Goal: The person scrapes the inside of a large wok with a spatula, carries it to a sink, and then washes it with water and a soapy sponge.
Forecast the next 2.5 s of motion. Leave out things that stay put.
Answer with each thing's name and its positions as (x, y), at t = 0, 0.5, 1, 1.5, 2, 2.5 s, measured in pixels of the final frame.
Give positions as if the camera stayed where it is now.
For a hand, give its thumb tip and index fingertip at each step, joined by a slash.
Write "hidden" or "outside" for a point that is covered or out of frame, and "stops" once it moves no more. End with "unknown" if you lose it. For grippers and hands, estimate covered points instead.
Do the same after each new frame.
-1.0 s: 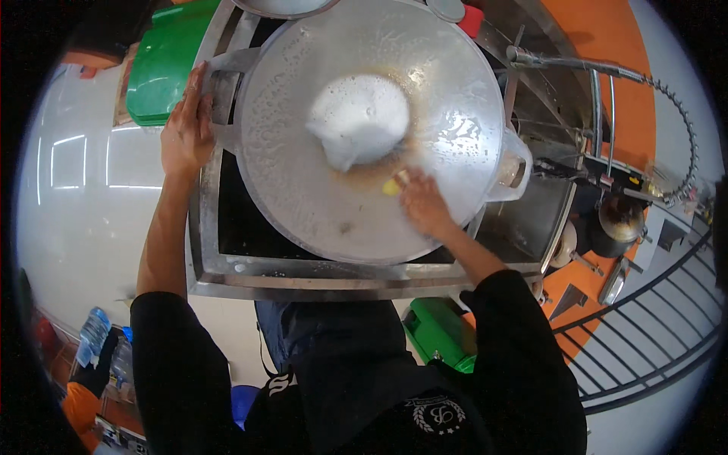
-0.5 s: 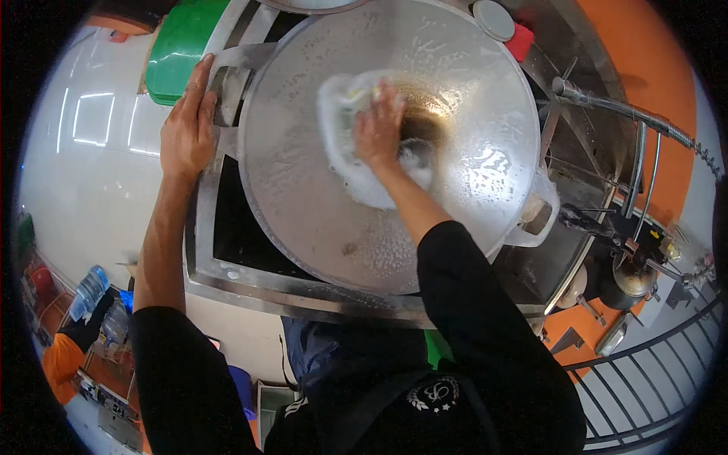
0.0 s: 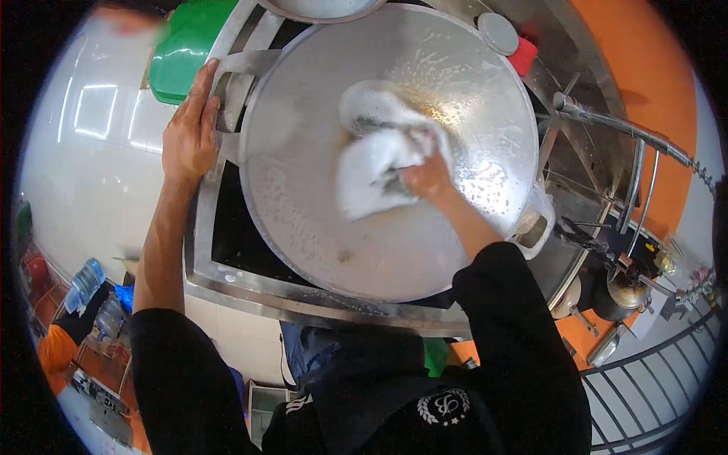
yellow sponge: (348, 141) (328, 173) (362, 119) (346, 209) (296, 200) (319, 213)
right hand: (405, 173)/(397, 155) (346, 185)/(341, 161) (365, 141)/(369, 109) (349, 233)/(355, 201) (295, 220)/(304, 197) (334, 234)/(341, 210)

